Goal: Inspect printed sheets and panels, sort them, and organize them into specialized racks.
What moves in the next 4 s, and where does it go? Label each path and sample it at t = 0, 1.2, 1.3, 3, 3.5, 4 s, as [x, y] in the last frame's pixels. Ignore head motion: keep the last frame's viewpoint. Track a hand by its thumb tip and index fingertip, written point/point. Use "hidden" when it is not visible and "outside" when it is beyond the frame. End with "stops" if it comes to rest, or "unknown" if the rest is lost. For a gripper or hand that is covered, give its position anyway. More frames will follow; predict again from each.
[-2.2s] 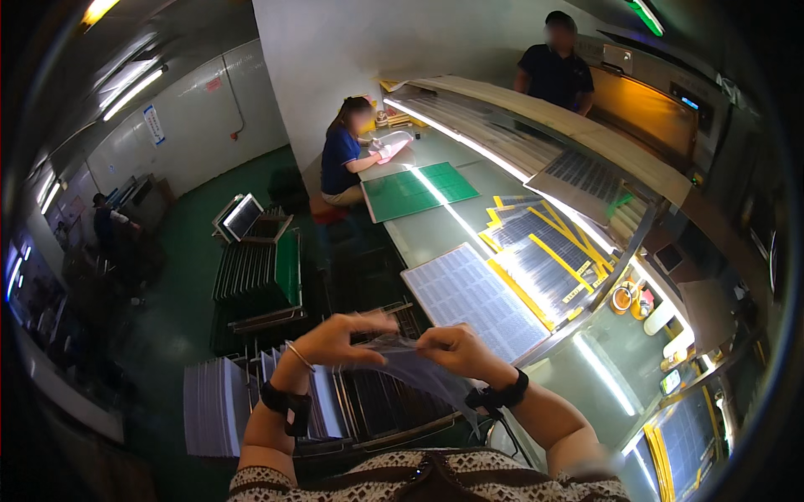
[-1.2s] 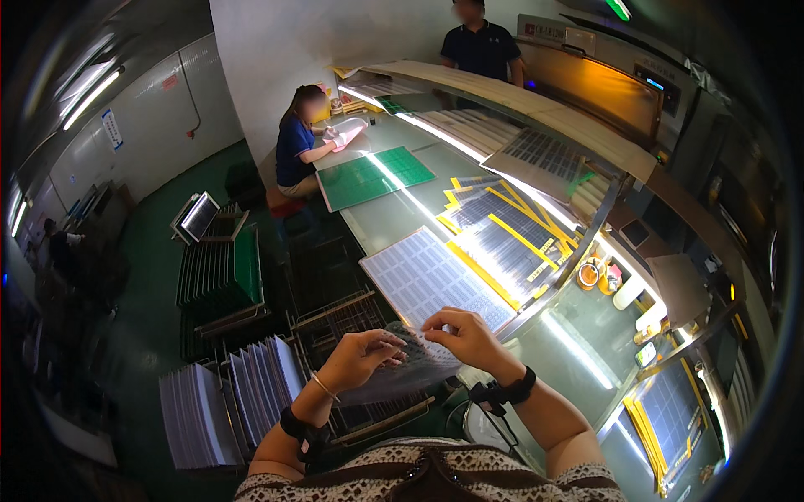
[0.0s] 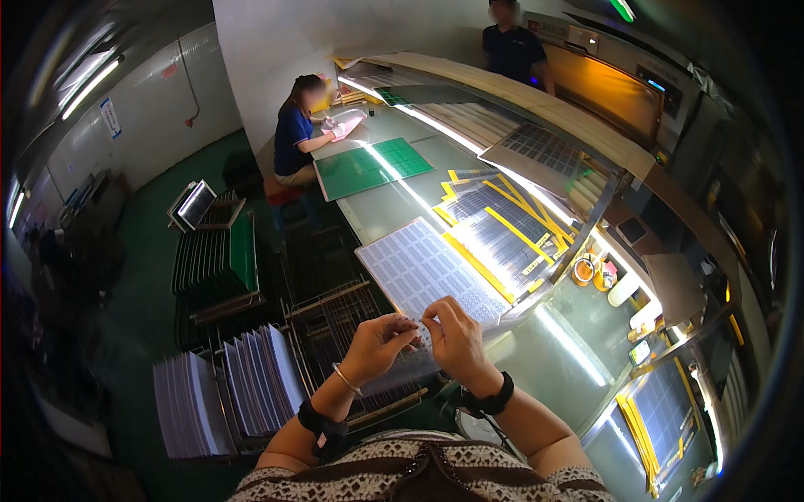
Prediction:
clear film with black dot pattern: [415, 355] [416, 359] [416, 359] [331, 242] [464, 229] [525, 300]
left hand: [413, 336]/[416, 327] [413, 331]/[416, 336] [414, 332]/[415, 337] [282, 193]/[284, 193] [373, 120]/[377, 121] [481, 178]/[478, 185]
right hand: [428, 320]/[433, 317] [430, 333]/[427, 329] [430, 333]/[427, 330] [560, 458]/[546, 450] outside outside

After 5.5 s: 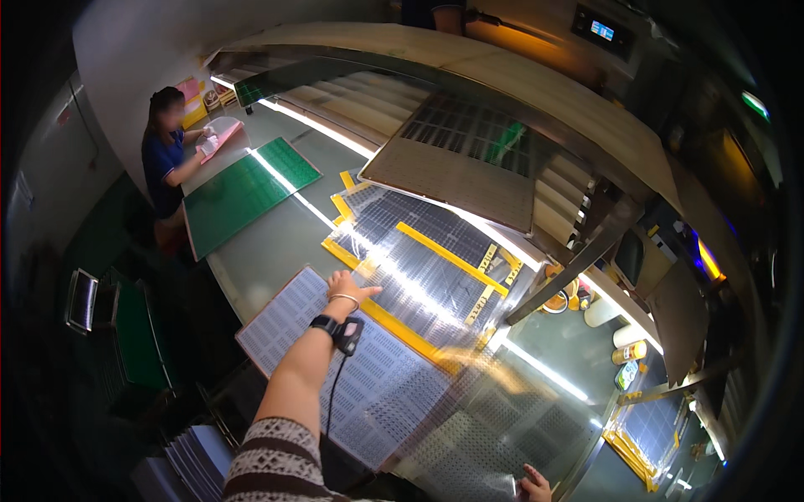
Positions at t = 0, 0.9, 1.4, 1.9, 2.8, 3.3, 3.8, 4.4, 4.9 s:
clear film with black dot pattern: [490, 439] [496, 423] [510, 432] [507, 427] [482, 448] [467, 437] [473, 433] [464, 423] [455, 409]
small yellow-edged film sleeve: [425, 291] [352, 348] [321, 364] stops
large yellow-edged film sleeve: [415, 226] [415, 226] [411, 254] [419, 252] [395, 305] [391, 317] [387, 318] [393, 323] [392, 324]
left hand: [373, 289]/[347, 274] [289, 305]/[285, 294] [463, 319]/[455, 299] [414, 295]/[404, 294] [375, 372]/[359, 376] [359, 390]/[357, 384] [364, 400]/[363, 396] [377, 408]/[376, 404] [388, 413]/[385, 412]
right hand: [522, 477]/[522, 464] [537, 497]/[541, 485] outside/[545, 497] outside/[544, 495] [519, 486]/[515, 477] [525, 473]/[524, 465] [535, 468]/[533, 459] [496, 441]/[489, 434] [478, 423]/[476, 424]

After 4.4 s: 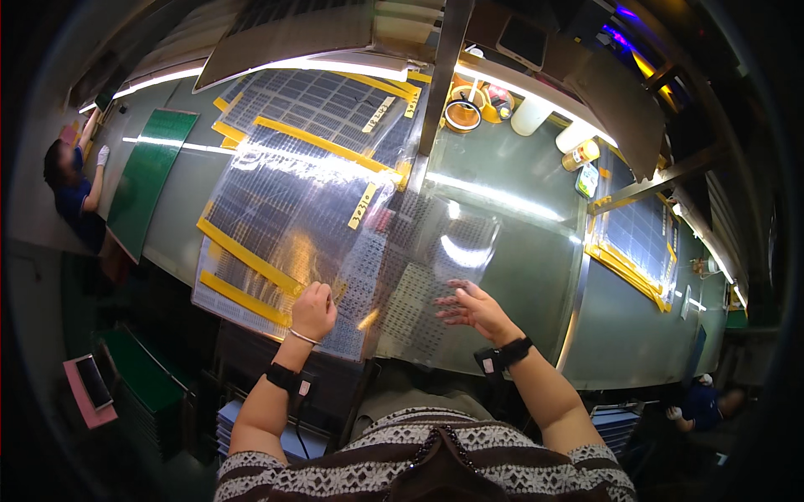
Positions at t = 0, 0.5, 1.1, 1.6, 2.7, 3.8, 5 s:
clear film with black dot pattern: [421, 282] [406, 271] [401, 273] [404, 278] [451, 293] [333, 235] hidden
large yellow-edged film sleeve: [301, 211] [299, 213] [298, 216] [299, 225] [319, 239] [320, 237] [348, 122]
left hand: [329, 302]/[326, 299] [339, 302]/[335, 302] [335, 304]/[331, 303] [339, 317]/[333, 317] [353, 331]/[364, 332] [382, 326]/[395, 329] [275, 341]/[272, 343]
right hand: [461, 291]/[453, 285] [435, 277]/[436, 279] [429, 281]/[425, 273] [438, 292]/[433, 284] [506, 321]/[502, 309] [398, 275]/[394, 288] [398, 140]/[411, 132]

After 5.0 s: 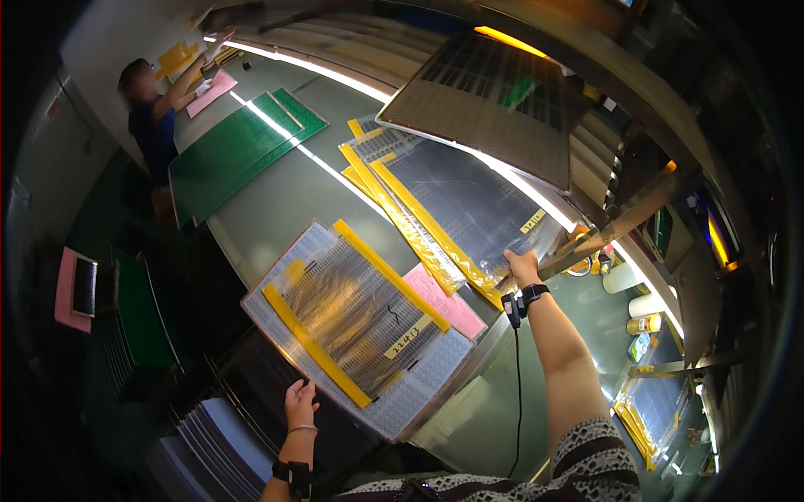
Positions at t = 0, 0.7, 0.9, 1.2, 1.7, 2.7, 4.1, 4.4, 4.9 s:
small yellow-edged film sleeve: [352, 314] [348, 314] [342, 316] [344, 315] [424, 229] [454, 209] [454, 209] [454, 209] hidden
left hand: [310, 384]/[303, 382] [316, 372]/[319, 380] [318, 372]/[321, 385] [319, 372]/[323, 380] [303, 377]/[308, 375] [309, 362]/[309, 371] outside [222, 470]/[229, 470] [219, 462]/[230, 464]
right hand: [504, 252]/[517, 248] [424, 327]/[438, 314] [414, 331]/[431, 313] [413, 324]/[431, 306] [503, 246]/[502, 238] [474, 297]/[472, 280] [292, 471]/[295, 467] [286, 436]/[292, 435] [285, 435]/[285, 440]

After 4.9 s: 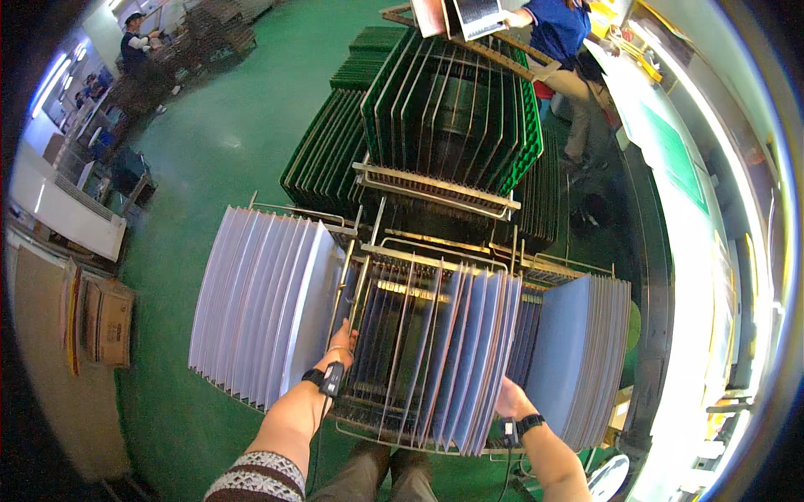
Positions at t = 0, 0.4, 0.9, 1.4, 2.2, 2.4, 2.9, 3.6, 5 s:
metal rack partly filled with blue panels: [430, 351] [425, 395] [346, 428] [105, 393] [80, 266] [85, 216] [124, 140] [137, 106] [133, 110]
left hand: [342, 316]/[353, 332] [314, 365]/[328, 380] [187, 385]/[212, 397] [81, 406]/[91, 408] [67, 311]/[73, 312] [67, 248]/[72, 250] [110, 163]/[114, 165] [119, 131]/[124, 133] [123, 139]/[125, 138]
right hand: [497, 374]/[482, 375] [508, 432]/[495, 431] [495, 476]/[471, 468] [154, 421]/[153, 412] [99, 248]/[98, 253] [105, 198]/[102, 206] [134, 117]/[130, 123] [153, 79]/[149, 86] [143, 86]/[143, 90]

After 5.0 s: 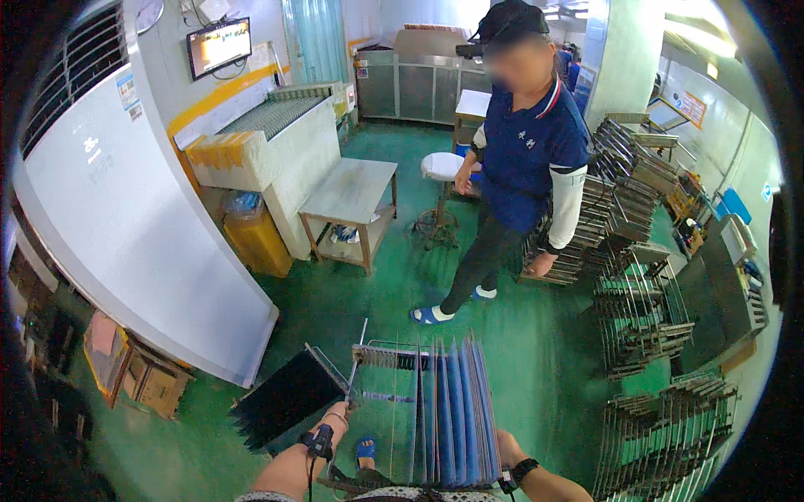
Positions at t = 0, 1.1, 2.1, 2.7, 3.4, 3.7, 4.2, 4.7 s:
metal rack partly filled with blue panels: [421, 412] [461, 404] [531, 327] [528, 317] stops
left hand: [345, 400]/[348, 405] [387, 428]/[378, 432] [501, 294]/[493, 296] [500, 278]/[495, 277] [463, 441]/[457, 442] [482, 474]/[478, 471] outside outside
right hand: [491, 432]/[476, 435] [523, 410]/[510, 414] [543, 376]/[535, 373] [519, 373]/[511, 375] [565, 348]/[557, 345] [526, 323]/[524, 327] [495, 392]/[495, 397] [394, 452]/[396, 448]

